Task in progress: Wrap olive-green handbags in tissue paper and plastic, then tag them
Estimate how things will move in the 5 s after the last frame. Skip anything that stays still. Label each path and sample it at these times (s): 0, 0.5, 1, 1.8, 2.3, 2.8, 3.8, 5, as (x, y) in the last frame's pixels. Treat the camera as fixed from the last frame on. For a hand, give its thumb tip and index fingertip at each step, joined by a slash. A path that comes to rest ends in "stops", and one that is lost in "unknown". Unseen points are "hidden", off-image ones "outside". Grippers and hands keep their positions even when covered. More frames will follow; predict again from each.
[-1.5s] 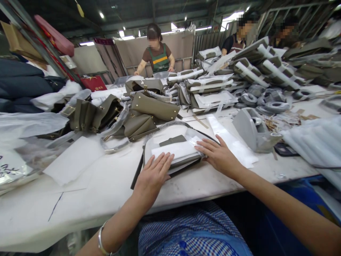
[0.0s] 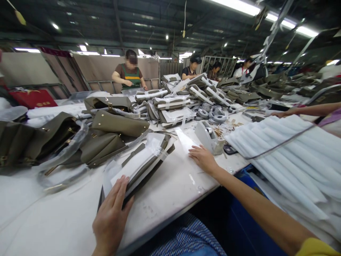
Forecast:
olive-green handbag wrapped in tissue paper: (139, 166) (138, 165) (143, 161) (155, 183) (154, 183) (154, 183) (155, 184) (160, 178)
clear plastic wrapping strip: (186, 144) (182, 196) (161, 212) (170, 217) (168, 219) (173, 220) (170, 220) (156, 204)
left hand: (130, 194)/(125, 178) (128, 194)/(122, 179) (131, 190)/(129, 176) (154, 210)/(160, 195) (154, 210)/(161, 195) (154, 209)/(161, 194) (155, 209)/(162, 194) (155, 210)/(154, 194)
right hand: (190, 156)/(187, 157) (174, 183)/(174, 168) (136, 198)/(133, 188) (130, 160)/(134, 158) (127, 173)/(134, 174) (134, 162)/(139, 157) (122, 158)/(124, 160) (151, 187)/(150, 187)

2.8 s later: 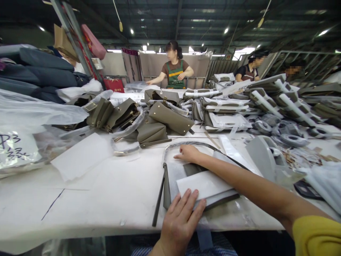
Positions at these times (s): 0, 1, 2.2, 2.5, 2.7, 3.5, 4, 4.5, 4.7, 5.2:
olive-green handbag wrapped in tissue paper: (199, 186) (199, 187) (205, 183) (206, 186) (202, 185) (209, 181) (210, 183) (210, 183) (211, 184) (209, 182)
clear plastic wrapping strip: (204, 231) (208, 233) (202, 210) (200, 216) (199, 216) (205, 222) (199, 223) (202, 234) (205, 228) (196, 196)
left hand: (197, 212)/(206, 201) (197, 212)/(206, 201) (194, 213)/(198, 197) (194, 211)/(199, 198) (193, 210)/(200, 197) (191, 206)/(197, 193) (192, 208)/(198, 192) (189, 204)/(199, 192) (190, 205)/(199, 193) (189, 207)/(193, 200)
right hand: (174, 155)/(179, 152) (170, 149)/(171, 151) (199, 189)/(196, 189) (184, 173)/(180, 170) (181, 168)/(179, 170) (214, 225)/(203, 204) (207, 231)/(196, 224) (213, 254)/(202, 248) (216, 239)/(205, 237) (195, 187)/(195, 190)

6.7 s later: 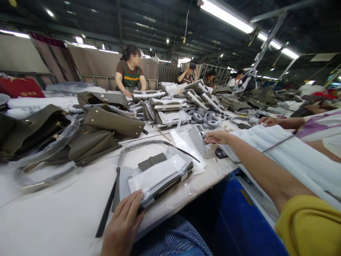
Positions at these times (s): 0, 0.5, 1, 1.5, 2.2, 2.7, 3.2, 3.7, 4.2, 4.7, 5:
olive-green handbag wrapped in tissue paper: (155, 178) (154, 177) (154, 176) (154, 177) (148, 177) (145, 177) (148, 180) (150, 181) (153, 178) (152, 176) (150, 177)
clear plastic wrapping strip: (146, 196) (146, 196) (147, 196) (146, 196) (140, 198) (138, 197) (141, 198) (142, 197) (144, 193) stops
left hand: (140, 207)/(143, 193) (141, 207)/(143, 193) (141, 207)/(143, 193) (141, 206)/(143, 193) (138, 219)/(138, 187) (145, 207)/(136, 186) (145, 205)/(135, 190) (145, 203)/(130, 188) (145, 203)/(134, 190) (144, 203)/(137, 191) (144, 202)/(143, 188)
right hand: (203, 133)/(203, 137) (223, 142)/(221, 144) (219, 157)/(220, 159) (210, 190)/(203, 189) (148, 205)/(148, 198) (146, 203)/(146, 195) (142, 189)/(145, 191) (141, 190)/(139, 193) (140, 186)/(140, 179) (133, 159)/(135, 155) (137, 183)/(128, 166)

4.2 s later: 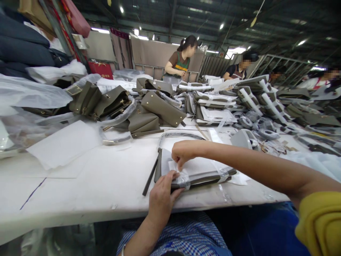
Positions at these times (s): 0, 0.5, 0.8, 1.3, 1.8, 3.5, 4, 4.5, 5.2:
olive-green handbag wrapped in tissue paper: (194, 169) (193, 166) (191, 166) (192, 167) (197, 168) hidden hidden (208, 143) (213, 151)
coiled shoulder strap in plastic: hidden hidden hidden hidden hidden (271, 134) (284, 131) (244, 137) (226, 112)
left hand: (182, 187)/(176, 172) (182, 187)/(178, 174) (182, 186)/(185, 173) (182, 187)/(185, 175) (178, 187)/(184, 179) unknown
right hand: (180, 171)/(179, 164) (175, 145)/(176, 142) (177, 167)/(170, 150) (178, 167)/(170, 149) (180, 168)/(174, 154) (260, 131)/(263, 128) (269, 129)/(273, 127) (261, 131)/(241, 136) (226, 104)/(215, 108)

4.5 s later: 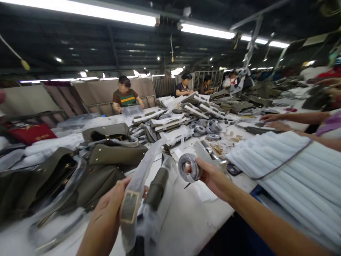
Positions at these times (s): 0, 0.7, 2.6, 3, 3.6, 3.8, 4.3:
olive-green handbag wrapped in tissue paper: (155, 203) (148, 232) hidden hidden (146, 226) (141, 243) (144, 233)
coiled shoulder strap in plastic: (189, 168) (150, 174) hidden hidden (135, 187) (138, 186) (141, 183)
brown paper strip: hidden hidden (171, 157) (169, 154) (155, 177) (152, 178) (152, 192)
left hand: (124, 181)/(136, 181) (145, 175)/(143, 170) unknown
right hand: (197, 159)/(188, 166) (151, 163)/(146, 165) (172, 153)/(173, 153) (169, 155)/(169, 155) (161, 179)/(161, 188) (149, 180)/(142, 185) (141, 183)/(138, 189)

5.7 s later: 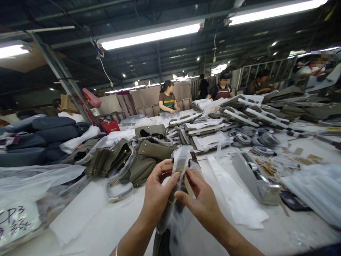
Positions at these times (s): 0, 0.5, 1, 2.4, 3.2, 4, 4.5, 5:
olive-green handbag wrapped in tissue paper: (175, 224) (181, 209) (179, 207) (174, 219) (183, 205) (176, 220) (188, 200) (188, 197)
coiled shoulder strap in plastic: (179, 174) (184, 173) (180, 170) (181, 177) (185, 169) (181, 176) (175, 171) (175, 170)
brown paper strip: (181, 178) (183, 173) (184, 176) (177, 173) (179, 172) (178, 175) (174, 174) (173, 173)
left hand: (178, 173)/(172, 162) (179, 175)/(173, 162) (177, 174)/(170, 162) (176, 173)/(172, 163) (175, 186)/(178, 167) (178, 178)/(170, 157) (180, 174)/(167, 157) (177, 172)/(166, 158)
right hand: (177, 190)/(179, 167) (194, 175)/(186, 169) (196, 175)/(184, 166) (182, 177)/(189, 181) (178, 176)/(185, 182) (180, 179)/(180, 182) (260, 173)/(260, 175) (279, 186)/(275, 186)

